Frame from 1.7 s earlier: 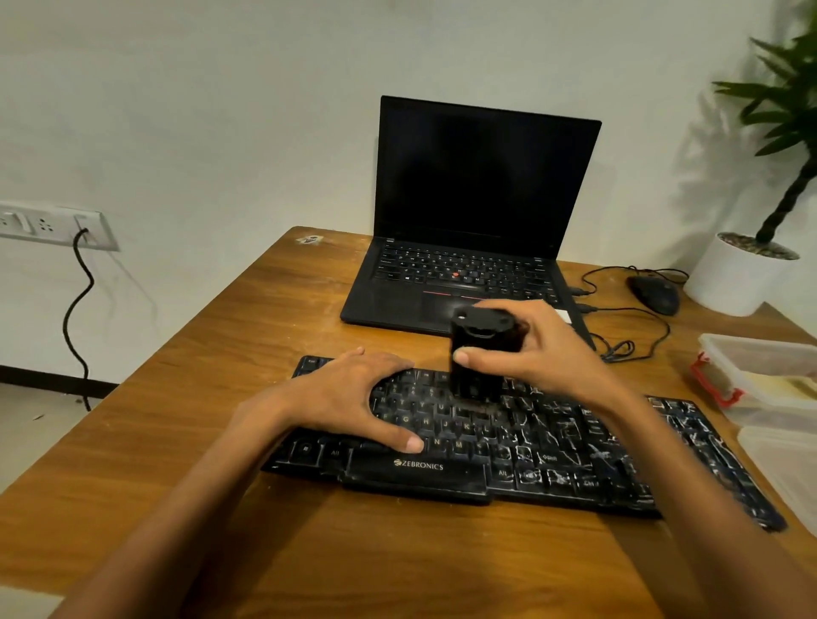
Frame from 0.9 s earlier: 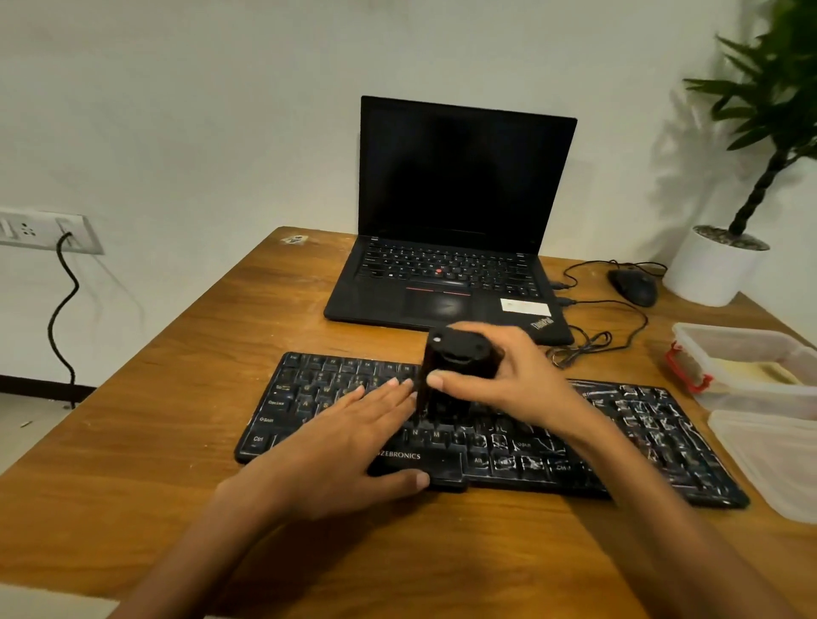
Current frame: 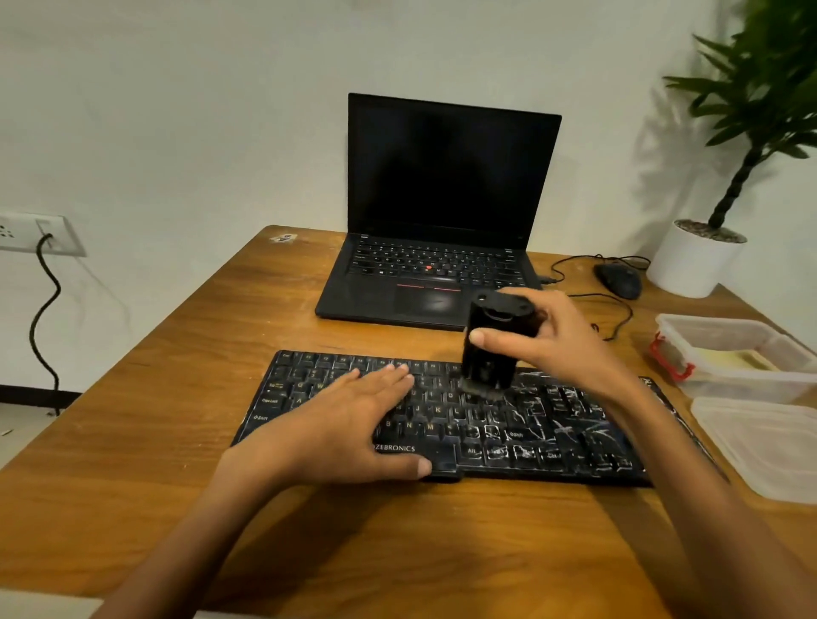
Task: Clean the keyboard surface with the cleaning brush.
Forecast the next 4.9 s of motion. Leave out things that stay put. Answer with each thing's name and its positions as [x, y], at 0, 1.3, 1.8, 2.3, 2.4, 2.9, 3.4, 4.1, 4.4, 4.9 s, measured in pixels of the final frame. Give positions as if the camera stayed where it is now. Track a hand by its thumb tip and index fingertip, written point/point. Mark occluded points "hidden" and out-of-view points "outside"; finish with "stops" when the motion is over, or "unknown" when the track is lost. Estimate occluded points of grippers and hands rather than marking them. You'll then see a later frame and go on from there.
black cleaning brush: [495, 341] [465, 326] [493, 367] [482, 365] [486, 381] [501, 357] [498, 378] [525, 403] [537, 411] [556, 400]
left hand: [438, 465]/[427, 365] [441, 472]/[429, 354] [439, 468]/[429, 358] [439, 473]/[427, 363] [434, 473]/[426, 363] [455, 497]/[444, 367] [458, 496]/[446, 366] [457, 492]/[447, 369] [455, 494]/[447, 369] [478, 499]/[463, 368]
right hand: [471, 340]/[475, 317] [445, 326]/[446, 306] [464, 370]/[460, 340] [464, 377]/[449, 345] [470, 388]/[453, 358] [487, 356]/[475, 334] [481, 378]/[469, 358] [507, 405]/[481, 374] [515, 415]/[493, 386] [533, 412]/[511, 375]

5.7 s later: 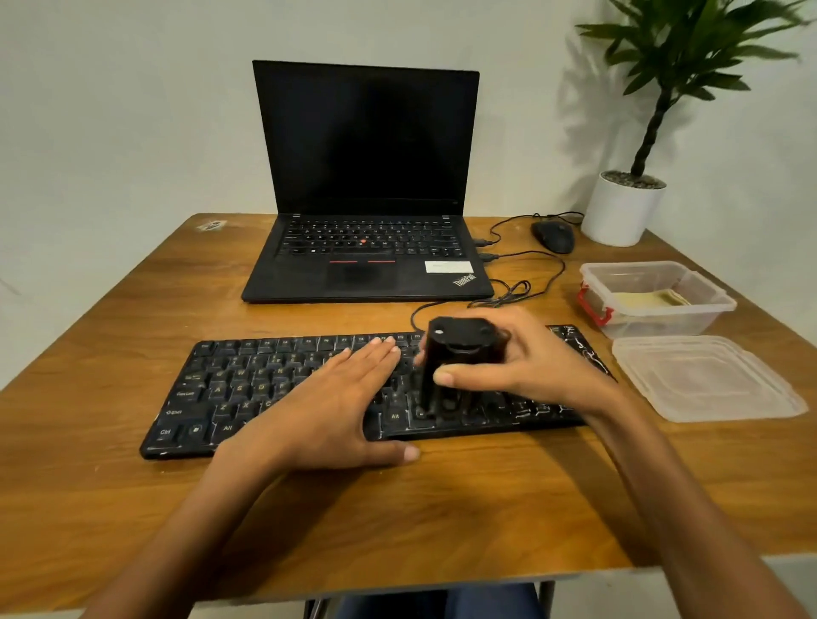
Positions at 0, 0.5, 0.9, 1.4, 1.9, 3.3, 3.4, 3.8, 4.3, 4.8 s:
black cleaning brush: [457, 365] [509, 334] [508, 321] [440, 320] [432, 301] [423, 318] [458, 308] [446, 282] [427, 298] [434, 284]
left hand: [423, 449]/[409, 332] [425, 451]/[411, 331] [429, 435]/[414, 325] [429, 428]/[407, 326] [429, 428]/[406, 324] [412, 440]/[390, 329] [409, 441]/[390, 329] [418, 421]/[389, 320] [419, 419]/[389, 318] [421, 421]/[370, 314]
right hand: [438, 379]/[423, 345] [483, 345]/[480, 315] [480, 332]/[478, 297] [420, 317]/[415, 304] [407, 298]/[409, 278] [403, 327]/[396, 301] [435, 315]/[431, 291] [429, 279]/[426, 261] [405, 298]/[408, 278] [414, 292]/[408, 270]

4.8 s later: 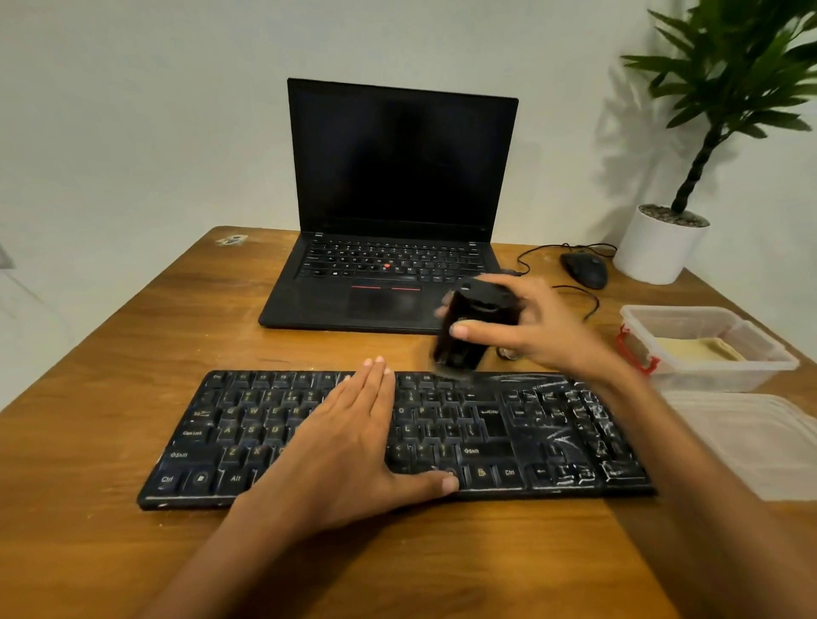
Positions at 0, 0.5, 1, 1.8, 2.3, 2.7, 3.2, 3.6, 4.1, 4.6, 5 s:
black cleaning brush: [472, 328] [467, 357] [468, 376] [531, 349] [545, 336] [544, 353] [600, 346] [607, 339] [527, 342] [539, 361] [583, 381]
left hand: [454, 487]/[399, 355] [453, 485]/[399, 355] [455, 485]/[401, 356] [502, 479]/[466, 362] [503, 479]/[465, 363] [545, 481]/[510, 368] [543, 488]/[509, 373] [540, 491]/[506, 369] [528, 497]/[492, 366] [525, 496]/[492, 366] [528, 497]/[518, 398]
right hand: [452, 337]/[443, 310] [444, 366]/[439, 344] [450, 392]/[438, 360] [509, 354]/[499, 333] [519, 346]/[512, 320] [523, 364]/[515, 339] [570, 344]/[567, 321] [585, 343]/[583, 319] [510, 335]/[501, 319] [522, 357]/[513, 336] [554, 377]/[556, 357]

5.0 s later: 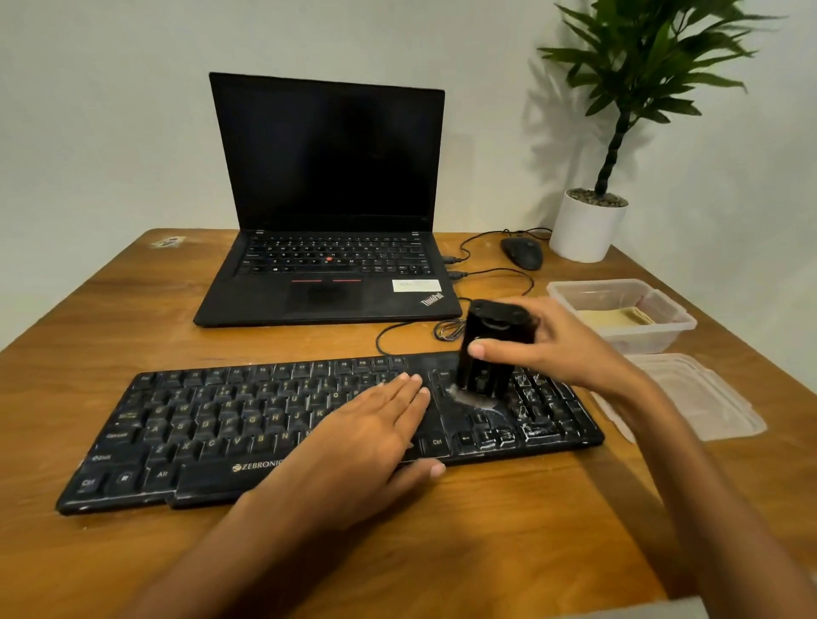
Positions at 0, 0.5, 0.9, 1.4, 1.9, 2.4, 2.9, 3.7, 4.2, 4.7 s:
black cleaning brush: [493, 350] [489, 346] [468, 373] [539, 380] [488, 407] [560, 380] [495, 368] [526, 330] [561, 383] [593, 373]
left hand: [448, 460]/[439, 372] [446, 458]/[438, 374] [449, 466]/[438, 373] [430, 499]/[430, 455] [434, 493]/[439, 438] [456, 450]/[458, 387] [462, 457]/[463, 392] [476, 452]/[464, 395] [501, 453]/[484, 393] [501, 452]/[489, 403]
right hand: [468, 348]/[468, 330] [469, 353]/[461, 326] [447, 375]/[441, 348] [523, 380]/[505, 346] [457, 416]/[448, 384] [554, 380]/[532, 346] [466, 366]/[465, 341] [507, 336]/[502, 306] [551, 395]/[527, 364] [579, 382]/[552, 355]

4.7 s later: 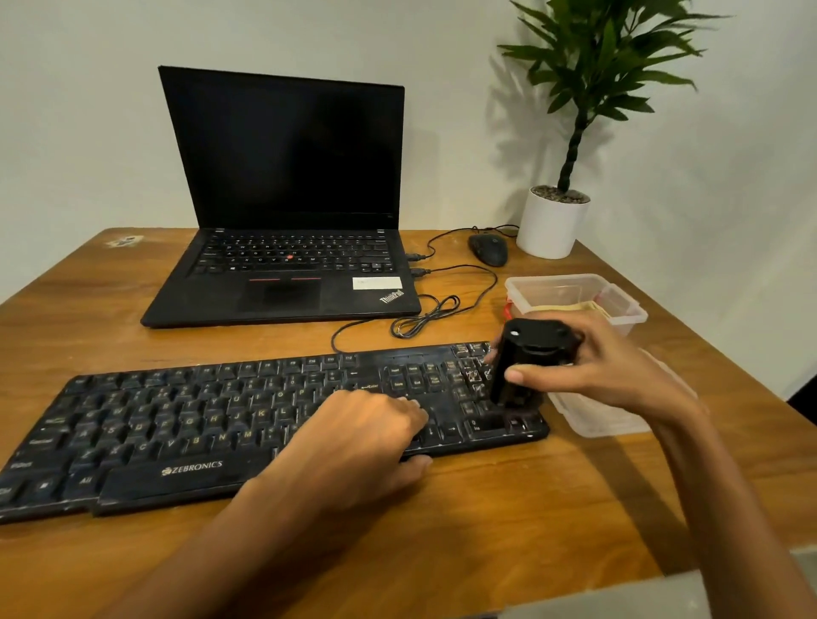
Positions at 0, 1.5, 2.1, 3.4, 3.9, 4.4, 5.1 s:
black cleaning brush: [529, 366] [525, 347] [498, 357] [504, 331] [522, 332] [533, 323] [473, 324]
left hand: [443, 447]/[437, 399] [462, 456]/[447, 414] [464, 454]/[435, 416] [480, 426]/[433, 390] [481, 428]/[433, 387] [479, 394]/[435, 353] [466, 402]/[430, 358]
right hand: [513, 375]/[492, 349] [509, 342]/[503, 321] [488, 359]/[471, 335] [489, 342]/[473, 325] [510, 329]/[496, 318] [515, 324]/[503, 306] [454, 322]/[450, 305]

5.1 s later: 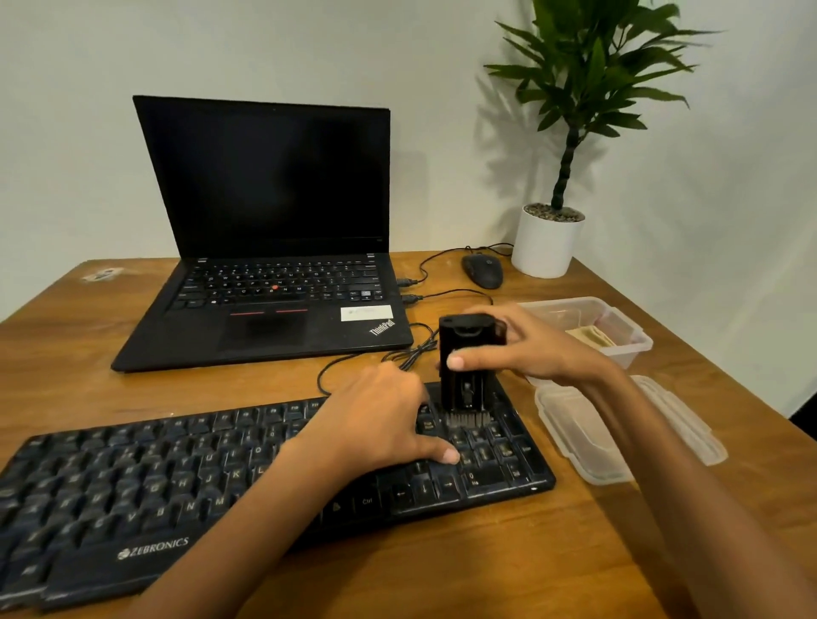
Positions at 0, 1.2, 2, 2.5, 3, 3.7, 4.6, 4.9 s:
black cleaning brush: [467, 366] [494, 340] [505, 352] [540, 387] [556, 391] [557, 456] [394, 343] [391, 348]
left hand: [464, 450]/[423, 398] [464, 441]/[434, 392] [495, 448]/[457, 390] [490, 460]/[444, 391] [490, 460]/[442, 393] [488, 461]/[443, 399] [384, 366]/[379, 334] [393, 377]/[374, 339]
right hand: [447, 365]/[442, 346] [467, 341]/[464, 313] [484, 353]/[483, 320] [525, 386]/[509, 364] [548, 398]/[524, 372] [545, 462]/[520, 419] [405, 326]/[426, 304] [375, 355]/[403, 329]

